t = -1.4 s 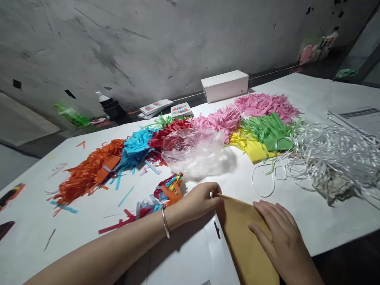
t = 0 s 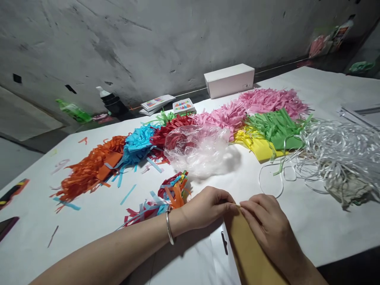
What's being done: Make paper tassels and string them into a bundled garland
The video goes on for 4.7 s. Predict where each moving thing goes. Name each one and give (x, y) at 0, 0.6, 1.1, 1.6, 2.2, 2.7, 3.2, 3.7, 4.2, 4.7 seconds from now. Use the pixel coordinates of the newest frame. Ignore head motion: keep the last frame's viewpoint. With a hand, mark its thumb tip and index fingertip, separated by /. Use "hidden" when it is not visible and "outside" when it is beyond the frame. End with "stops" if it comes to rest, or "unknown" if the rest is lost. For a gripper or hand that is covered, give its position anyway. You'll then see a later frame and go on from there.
white flat paper package with hang slot: (192, 266) (192, 266) (184, 273) hidden hidden hidden hidden hidden hidden hidden
tan kraft paper sheet: (254, 252) (253, 253) (260, 237) stops
left hand: (238, 208)/(237, 214) (237, 207)/(236, 213) (230, 195)/(230, 180) outside outside outside outside outside outside outside
right hand: (245, 209)/(241, 207) (246, 213)/(239, 214) (246, 251)/(265, 198) unknown

